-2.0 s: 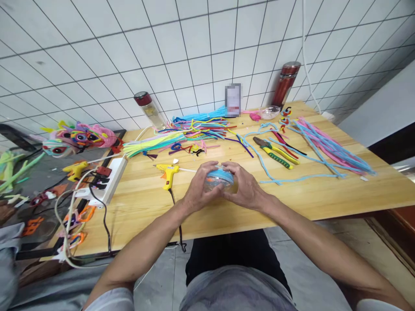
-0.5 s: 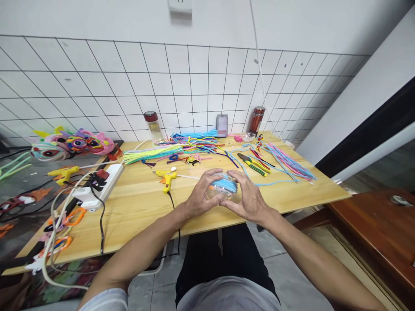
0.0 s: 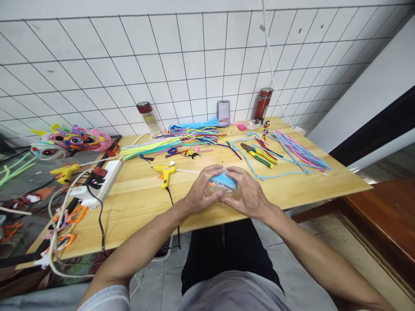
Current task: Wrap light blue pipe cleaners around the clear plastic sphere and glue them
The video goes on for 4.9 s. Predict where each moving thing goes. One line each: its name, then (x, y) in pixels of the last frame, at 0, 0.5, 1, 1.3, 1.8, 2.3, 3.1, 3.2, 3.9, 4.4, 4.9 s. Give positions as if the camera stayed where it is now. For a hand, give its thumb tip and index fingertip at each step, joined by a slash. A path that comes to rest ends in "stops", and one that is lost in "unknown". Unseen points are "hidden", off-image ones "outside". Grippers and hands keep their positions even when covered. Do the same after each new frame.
clear plastic sphere wrapped with light blue pipe cleaners: (222, 183) (223, 185) (224, 187) (225, 185) (221, 182) (117, 205) (130, 192) (152, 179) (187, 169) stops
yellow hot glue gun: (166, 173) (166, 173) (166, 173) (166, 173) (166, 173) (175, 165) (194, 151) (209, 148) (217, 159) (218, 164) (217, 165)
left hand: (223, 194)/(222, 172) (224, 193)/(224, 174) (226, 196)/(227, 176) (227, 194)/(228, 175) (228, 188)/(224, 170) (138, 217)/(99, 206) (146, 201)/(121, 188) (165, 189)/(145, 174) (192, 179)/(185, 159) stops
right hand: (219, 197)/(224, 173) (222, 197)/(224, 173) (222, 195)/(224, 176) (222, 197)/(224, 176) (221, 192)/(224, 171) (165, 181)/(177, 186) (186, 163)/(193, 162) (203, 159)/(203, 159) (215, 163)/(213, 173) (214, 167)/(213, 177) (212, 169)/(213, 178)

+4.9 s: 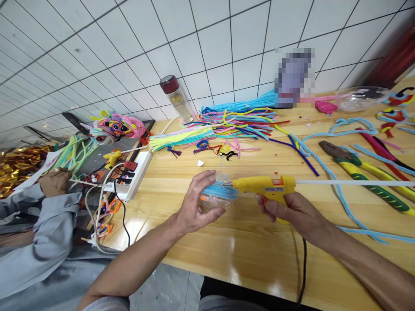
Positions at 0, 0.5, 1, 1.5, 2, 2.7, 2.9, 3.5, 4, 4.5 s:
right hand: (261, 203)/(258, 207) (262, 202)/(259, 208) (263, 202)/(260, 210) (263, 202)/(265, 213) (264, 202)/(274, 219) (262, 202)/(276, 220) (261, 204)/(276, 220) (262, 202)/(272, 217) (261, 203)/(271, 217) (262, 203)/(274, 219)

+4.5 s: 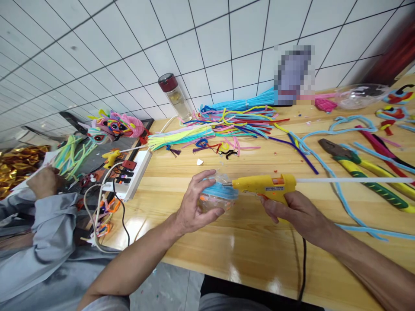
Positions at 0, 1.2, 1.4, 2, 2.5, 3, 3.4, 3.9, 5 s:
clear plastic sphere wrapped with light blue pipe cleaners: (219, 193) (219, 193) (219, 193) (205, 188) (69, 217) (195, 221) (249, 207) (246, 206) (251, 204)
yellow hot glue gun: (269, 186) (269, 186) (268, 187) (279, 170) (193, 174) (175, 177) stops
small black thread snips: hidden hidden hidden hidden outside (251, 249) (289, 221) (333, 206) (343, 204)
left hand: (223, 212)/(216, 181) (224, 212)/(219, 182) (223, 212)/(220, 183) (211, 201)/(201, 176) (85, 230)/(42, 199) (205, 230)/(188, 206) (255, 218)/(253, 196) (250, 220)/(249, 194) (252, 225)/(254, 194)
right hand: (261, 201)/(274, 217) (260, 201)/(269, 214) (260, 202)/(270, 215) (268, 179)/(264, 189) (177, 173)/(185, 191) (271, 185)/(269, 181) (279, 182)/(274, 180) (286, 180)/(281, 183) (276, 199)/(274, 202)

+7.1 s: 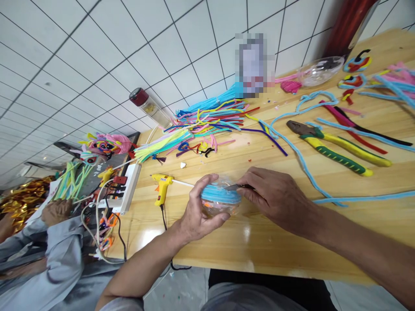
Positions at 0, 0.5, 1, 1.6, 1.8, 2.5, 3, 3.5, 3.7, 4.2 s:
small black thread snips: (235, 187) (235, 186) (235, 186) (235, 185) (235, 187) (234, 189) (235, 186) (235, 188) (237, 186) (254, 164)
left hand: (228, 217)/(210, 181) (227, 218)/(216, 186) (227, 217)/(219, 187) (227, 216)/(220, 187) (227, 217)/(221, 188) (227, 216)/(220, 187) (227, 216)/(220, 187) (227, 215)/(221, 187) (228, 215)/(221, 187) (223, 208)/(213, 183)
right hand: (239, 186)/(239, 190) (239, 185)/(240, 189) (238, 186)/(240, 189) (237, 187)/(239, 189) (236, 187)/(239, 190) (237, 188)/(238, 192) (239, 186)/(240, 190) (237, 188)/(238, 191) (238, 188)/(238, 190) (247, 165)/(248, 166)

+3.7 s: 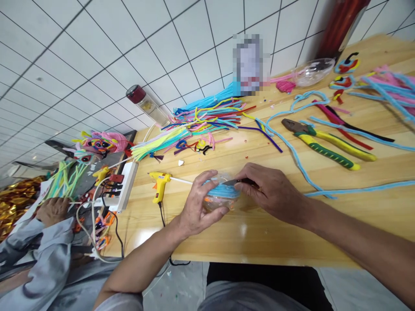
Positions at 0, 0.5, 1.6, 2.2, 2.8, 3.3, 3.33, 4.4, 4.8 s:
clear plastic sphere wrapped with light blue pipe cleaners: (220, 193) (217, 190) (191, 238) outside outside (208, 298) (211, 296) (264, 241) (244, 269)
small black thread snips: (235, 181) (250, 161) hidden hidden (244, 162) stops
left hand: (226, 209)/(219, 182) (221, 202)/(212, 178) (205, 274)/(119, 236) unknown
right hand: (236, 182)/(236, 185) (244, 162)/(245, 163) (199, 303)/(215, 179) unknown

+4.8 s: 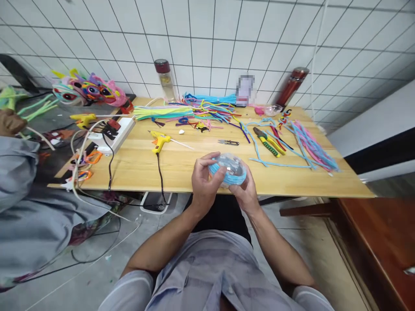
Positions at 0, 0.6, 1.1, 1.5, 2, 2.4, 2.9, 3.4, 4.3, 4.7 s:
clear plastic sphere wrapped with light blue pipe cleaners: (228, 170) (218, 187) (224, 181) (227, 173) (234, 174) (228, 170) (239, 171) (258, 167) (259, 169) (249, 188)
left hand: (226, 168)/(215, 164) (214, 189)/(203, 180) (221, 181)/(210, 175) (224, 175)/(214, 167) (239, 180)/(225, 166) (225, 173)/(215, 158) (238, 172)/(230, 163) (254, 172)/(243, 152) (263, 175)/(243, 147) (246, 181)/(244, 166)
right hand: (230, 185)/(236, 159) (220, 206)/(230, 171) (224, 199)/(234, 169) (226, 189)/(236, 162) (239, 188)/(240, 163) (233, 186)/(240, 160) (240, 186)/(248, 163) (267, 182)/(256, 158) (252, 192)/(257, 157) (240, 208)/(258, 171)

